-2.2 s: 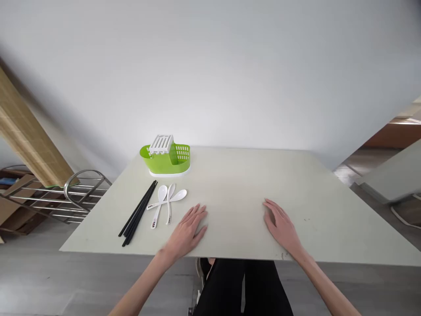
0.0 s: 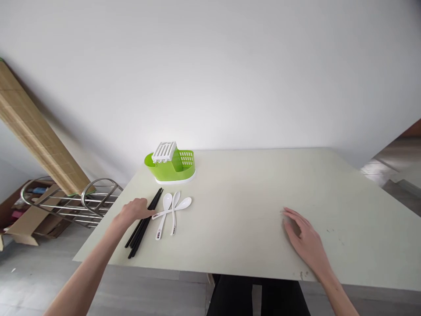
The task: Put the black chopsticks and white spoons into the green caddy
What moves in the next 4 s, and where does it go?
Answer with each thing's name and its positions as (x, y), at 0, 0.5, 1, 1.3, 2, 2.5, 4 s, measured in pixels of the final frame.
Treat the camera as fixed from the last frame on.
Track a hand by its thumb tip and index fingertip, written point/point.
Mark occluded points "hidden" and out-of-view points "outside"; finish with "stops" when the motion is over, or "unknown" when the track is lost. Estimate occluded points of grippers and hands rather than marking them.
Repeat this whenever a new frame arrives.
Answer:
pair of black chopsticks: (142, 221) (138, 213) (162, 212) (188, 211) (239, 204) (242, 200) (242, 200)
pair of black chopsticks: (143, 225) (137, 215) (162, 213) (186, 211) (234, 204) stops
pair of black chopsticks: (145, 226) (139, 215) (163, 214) (185, 212) (228, 204) (228, 213) (228, 213)
white spoon: (175, 209) (175, 209) (175, 209) (175, 209) (175, 209) (175, 209) (265, 204)
white spoon: (174, 212) (174, 212) (174, 212) (174, 212) (174, 212) (174, 212) (259, 202)
white spoon: (164, 214) (164, 214) (164, 214) (164, 214) (164, 214) (164, 214) (259, 203)
left hand: (155, 211)/(147, 208) (141, 208)/(142, 204) unknown
right hand: (284, 222)/(280, 214) (285, 221)/(280, 214) (285, 221)/(279, 214) (286, 219)/(279, 213) (290, 216)/(280, 210) stops

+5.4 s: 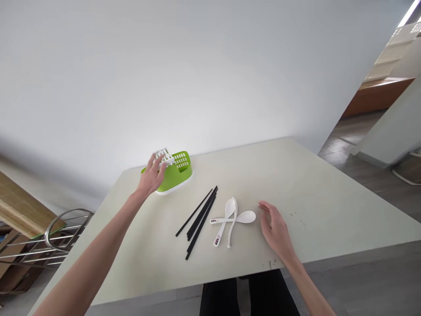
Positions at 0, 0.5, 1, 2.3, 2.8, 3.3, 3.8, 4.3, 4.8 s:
green caddy: (170, 173) (210, 169) (216, 172) stops
pair of black chopsticks: (195, 212) (195, 212) (195, 212) (195, 212) (195, 212) (178, 227) (174, 227) (172, 222) (160, 208)
left hand: (165, 163)/(164, 156) (206, 159)/(207, 152) (196, 179)/(196, 168) (188, 245)/(190, 224) (172, 240)/(171, 229) (168, 236)/(168, 227) (167, 237)/(167, 231) (160, 232)/(161, 235) (161, 217)/(160, 221)

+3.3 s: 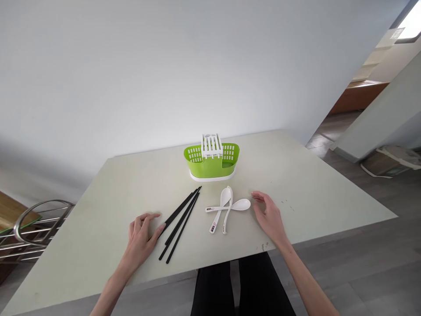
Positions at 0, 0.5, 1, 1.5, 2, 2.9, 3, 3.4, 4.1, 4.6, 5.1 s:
pair of black chopsticks: (174, 216) (170, 216) (167, 212) (153, 198) (145, 206) (142, 211) (141, 207) (169, 123) (187, 146) (170, 148) (170, 148)
left hand: (161, 226)/(161, 217) (161, 228)/(159, 221) (153, 223)/(153, 226) (154, 207)/(153, 211) (162, 214)/(165, 209) (167, 217)/(170, 214) (165, 216)/(168, 212) (150, 199)/(152, 201) (151, 201)/(153, 206) (152, 201)/(154, 206) (154, 203)/(155, 208)
right hand: (256, 203)/(253, 194) (256, 203)/(252, 195) (255, 203)/(251, 195) (261, 201)/(256, 194) (158, 202)/(157, 186) (143, 190)/(152, 194) (143, 181)/(154, 186) (184, 97)/(193, 108) (190, 128)/(195, 134) (174, 133)/(174, 132) (189, 202)/(186, 204)

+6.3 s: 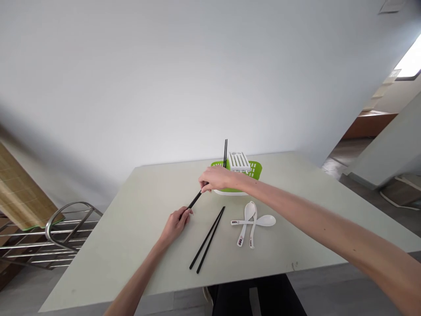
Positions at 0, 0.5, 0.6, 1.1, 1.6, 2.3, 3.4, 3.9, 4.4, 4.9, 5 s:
pair of black chopsticks: (195, 199) (188, 197) (189, 198) (187, 196) (184, 197) (225, 137) (218, 158) (225, 158) stops
pair of black chopsticks: (209, 239) (209, 239) (209, 239) (209, 239) (209, 239) (209, 239) (209, 239) (209, 239) (209, 239) (214, 224) (213, 221)
left hand: (189, 209)/(192, 217) (189, 211)/(195, 213) (190, 211)/(195, 213) (190, 210)/(195, 213) (190, 211)/(194, 209) (186, 207)/(186, 211) (186, 206)/(185, 213) (187, 207)/(186, 213) (209, 225)/(205, 223) (204, 237)/(207, 238) (200, 234)/(205, 236)
right hand: (203, 191)/(206, 192) (186, 193)/(192, 194) (186, 193)/(192, 195) (182, 179)/(190, 182) (176, 185)/(184, 187) (224, 118)/(232, 121) (214, 144)/(216, 142) (226, 153)/(216, 152) (256, 202)/(243, 200) (260, 226)/(247, 222) (261, 230)/(247, 225)

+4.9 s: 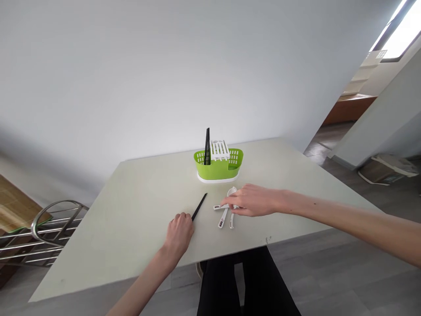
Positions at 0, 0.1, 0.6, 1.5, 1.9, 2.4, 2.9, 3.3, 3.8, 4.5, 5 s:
pair of black chopsticks: (196, 212) (195, 210) (198, 202) (200, 203) (200, 201) (194, 206) (201, 133) (199, 149) (197, 150) (200, 144) (200, 144)
white spoon: (222, 207) (222, 207) (222, 207) (222, 207) (222, 207) (222, 207) (222, 207) (222, 207) (222, 207) (222, 207) (238, 202)
left hand: (185, 225)/(189, 225) (181, 223)/(187, 224) (201, 210)/(200, 213) (201, 212)/(202, 212) (200, 212)/(201, 212) (194, 214)/(196, 212) (166, 200)/(172, 203) (168, 201)/(173, 206) (168, 200)/(171, 209) (171, 200)/(174, 207) (177, 203)/(178, 209)
right hand: (232, 210)/(223, 208) (233, 214)/(222, 211) (214, 198)/(210, 188) (195, 190)/(204, 197) (196, 184)/(202, 188) (186, 193)/(197, 195) (202, 112)/(211, 117) (197, 133)/(201, 135) (193, 135)/(196, 136) (231, 181)/(229, 181) (249, 203)/(249, 200)

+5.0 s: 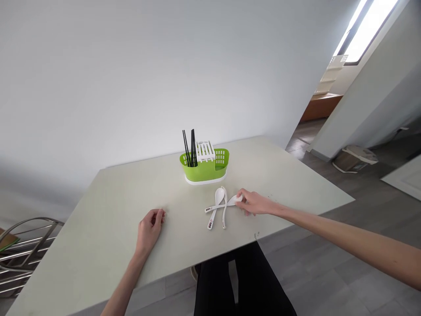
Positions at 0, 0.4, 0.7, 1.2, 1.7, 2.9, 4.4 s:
white spoon: (226, 204) (230, 201) (231, 200) (252, 184) (190, 145) (171, 158) (177, 159)
white spoon: (225, 207) (225, 207) (225, 207) (225, 207) (225, 207) (225, 207) (221, 198)
left hand: (164, 211)/(166, 217) (228, 229)/(231, 220) (229, 229)/(232, 212) (228, 231)/(229, 211) (226, 234)/(226, 213) (223, 237)/(223, 217) (226, 235)/(227, 215)
right hand: (237, 204)/(237, 200) (236, 196)/(237, 191) (241, 195)/(242, 198) (264, 179)/(266, 183) (203, 133)/(202, 135) (168, 156)/(177, 161) (223, 187)/(224, 188)

